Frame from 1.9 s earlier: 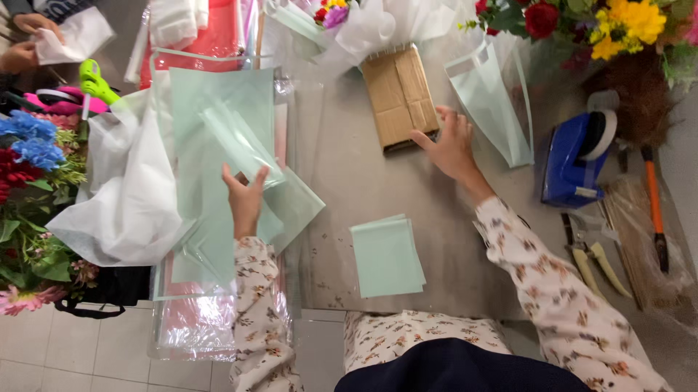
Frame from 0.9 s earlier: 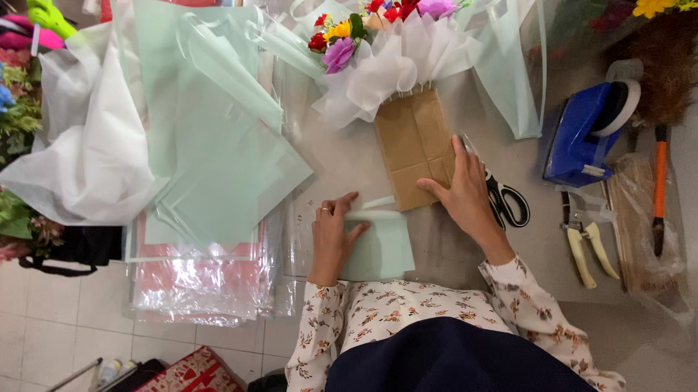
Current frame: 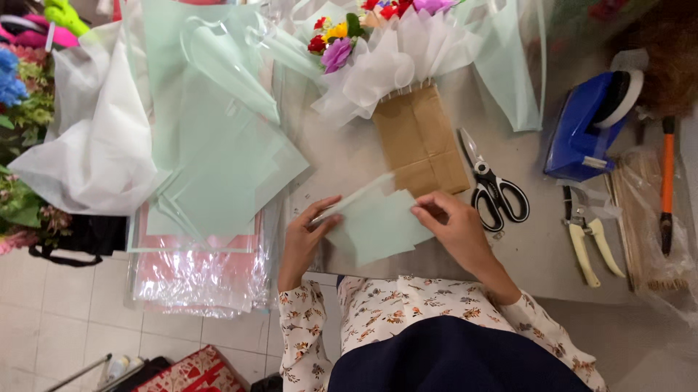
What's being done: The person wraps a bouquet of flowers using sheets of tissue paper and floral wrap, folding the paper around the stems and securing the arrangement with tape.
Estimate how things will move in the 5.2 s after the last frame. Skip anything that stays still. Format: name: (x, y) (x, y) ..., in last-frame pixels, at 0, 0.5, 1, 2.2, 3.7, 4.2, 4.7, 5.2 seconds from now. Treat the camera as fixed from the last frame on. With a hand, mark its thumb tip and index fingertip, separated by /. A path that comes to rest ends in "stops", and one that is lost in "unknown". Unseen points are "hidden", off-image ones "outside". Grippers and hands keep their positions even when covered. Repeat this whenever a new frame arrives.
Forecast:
small mint wrapping sheet: (382, 218) (418, 197) (395, 206) (410, 195) (417, 183) (408, 180) (398, 182) (405, 181)
small mint wrapping sheet: (356, 233) (342, 213) (330, 209) stops
left hand: (341, 215)/(338, 197) (322, 193)/(309, 176) (377, 200)/(337, 164) (380, 209)/(375, 209) (409, 200)/(405, 186) (401, 195)/(398, 189) (401, 199)/(396, 194) (407, 200)/(403, 196)
right hand: (414, 209)/(413, 203) (438, 198)/(439, 175) (413, 210)/(421, 191) (448, 207)/(445, 197) (417, 202)/(426, 191) (412, 198)/(417, 191) (415, 201)/(414, 189) (418, 198)/(421, 190)

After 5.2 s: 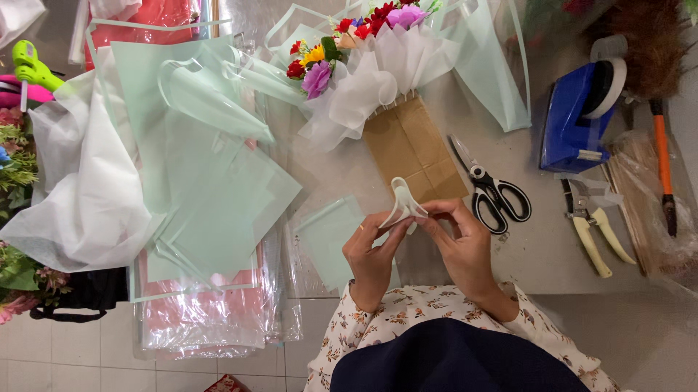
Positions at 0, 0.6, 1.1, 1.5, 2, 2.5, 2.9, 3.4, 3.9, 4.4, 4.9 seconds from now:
small mint wrapping sheet: (404, 204) (405, 213) (405, 205) (405, 204) (416, 195) (421, 199) (402, 193) (401, 189) (408, 191) (420, 193) (435, 209)
left hand: (408, 220)/(403, 217) (406, 224)/(398, 224) (406, 221)/(380, 203) (410, 221)/(379, 194) (429, 229)/(417, 220) (423, 232)/(412, 226) (407, 218)/(404, 222) (406, 215)/(402, 214) (412, 219)/(402, 206) (400, 224)/(381, 190) (407, 239)/(398, 206)
right hand: (418, 217)/(420, 208) (422, 218)/(414, 221) (416, 221)/(418, 214) (416, 222)/(430, 198) (423, 207)/(439, 187) (416, 220)/(415, 213) (413, 224)/(412, 202) (412, 216)/(412, 203) (414, 216)/(413, 206) (453, 216)/(477, 166) (467, 203)/(459, 190)

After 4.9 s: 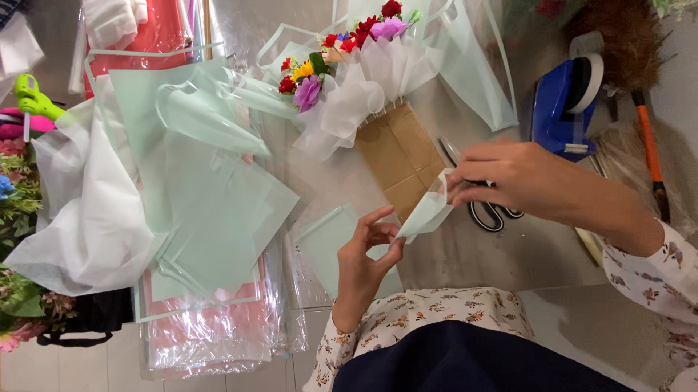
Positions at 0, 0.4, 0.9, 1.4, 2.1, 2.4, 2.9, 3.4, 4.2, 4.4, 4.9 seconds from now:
small mint wrapping sheet: (428, 210) (422, 207) (431, 209) (405, 200) (401, 199) (412, 208) (421, 201) (437, 209) (394, 187) (396, 184) (371, 182)
left hand: (403, 242)/(391, 210) (400, 238)/(390, 213) (408, 239)/(408, 223) (404, 231)/(400, 220) (405, 226)/(403, 219) (414, 233)/(405, 218) (403, 229)/(400, 218) (408, 233)/(407, 226) (398, 217)/(396, 212) (400, 215)/(399, 208) (392, 205)/(383, 216)
right hand: (458, 202)/(449, 190) (441, 226)/(433, 196) (440, 194)/(447, 185) (437, 214)/(434, 168) (402, 229)/(402, 221) (409, 229)/(409, 215) (452, 206)/(454, 172) (462, 193)/(468, 190) (573, 145)/(592, 128) (580, 144)/(583, 135) (579, 143)/(579, 146)

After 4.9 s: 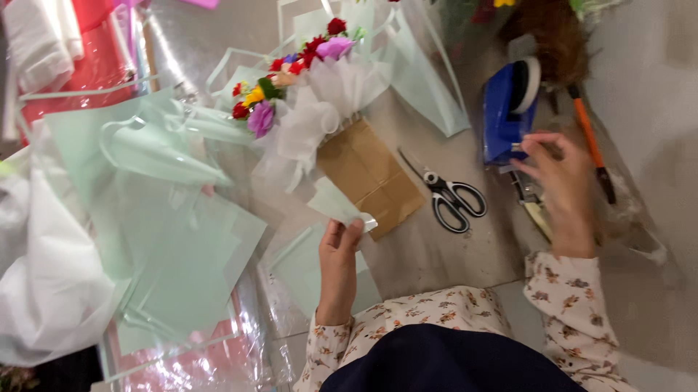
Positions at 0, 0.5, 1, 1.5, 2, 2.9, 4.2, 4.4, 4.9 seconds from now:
small mint wrapping sheet: (336, 203) (337, 183) (339, 175) (340, 173) (335, 189) (361, 183) (354, 194) (360, 197) (376, 197)
left hand: (359, 222)/(352, 235) (359, 211)/(357, 200) (366, 206)/(364, 194) (379, 174)/(364, 162) (381, 179)/(371, 172) (383, 206)/(373, 212) (366, 227)/(360, 221) (379, 234)/(366, 219) (369, 233)/(364, 231)
right hand: (526, 141)/(527, 143) (524, 156)/(527, 160) (516, 167)/(521, 165) (407, 197)/(401, 194) (393, 182)/(389, 181) (377, 214)/(373, 173) (368, 228)/(369, 204) (372, 225)/(375, 202) (408, 201)/(401, 163)

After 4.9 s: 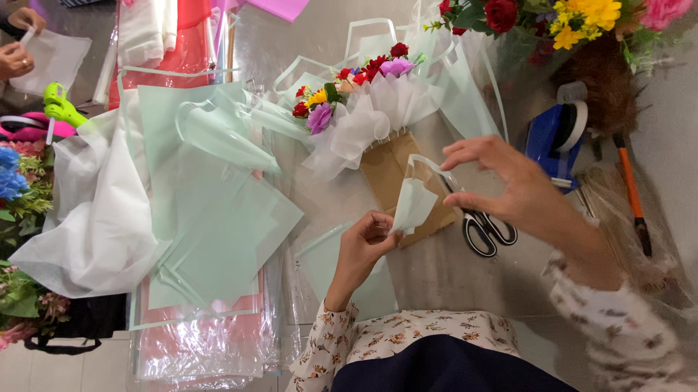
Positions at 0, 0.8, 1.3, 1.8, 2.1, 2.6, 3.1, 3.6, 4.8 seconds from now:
small mint wrapping sheet: (413, 201) (416, 217) (404, 197) (389, 169) (387, 167) (373, 145) (367, 123) (363, 118) (367, 112)
left hand: (401, 234)/(396, 231) (406, 253)/(401, 240) (405, 229)/(400, 220) (403, 196)/(396, 190) (396, 194)/(389, 185) (379, 170)/(370, 173) (373, 144)/(361, 150) (368, 139)/(357, 148) (365, 138)/(352, 138)
right hand: (447, 204)/(446, 169) (434, 225)/(432, 192) (431, 120)/(428, 126) (403, 192)/(405, 190) (396, 191)/(402, 188) (386, 166)/(396, 164) (376, 142)/(387, 142) (378, 139)/(386, 139) (378, 137)/(385, 134)

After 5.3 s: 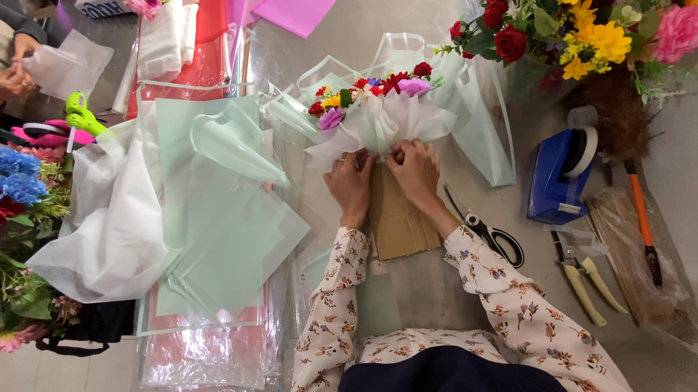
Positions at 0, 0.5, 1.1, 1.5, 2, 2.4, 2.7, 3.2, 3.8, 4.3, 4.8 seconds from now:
flower bouquet with white tissue and cardboard base: (386, 135) (386, 135) (386, 135) (386, 135) (388, 134) (387, 154) stops
small mint wrapping sheet: (378, 131) (380, 130) (382, 133) (381, 133) (380, 133) (376, 156) (376, 157) (372, 156) (373, 150) stops
left hand: (375, 153)/(360, 159) (375, 153)/(358, 159) (380, 170)/(382, 162) (379, 171)/(384, 159) (378, 172)/(384, 158) (386, 195)/(388, 180) (389, 195)/(390, 179) (386, 195)/(385, 182) (387, 197)/(385, 169) stops
right hand: (386, 156)/(394, 154) (386, 155)/(393, 154) (387, 154)/(395, 154) (388, 155)/(406, 147) (392, 195)/(420, 172) (407, 215)/(426, 187) (418, 157)/(421, 141) (387, 124)/(381, 129) (361, 126)/(369, 119) (354, 133)/(365, 130) (376, 124)/(372, 110)

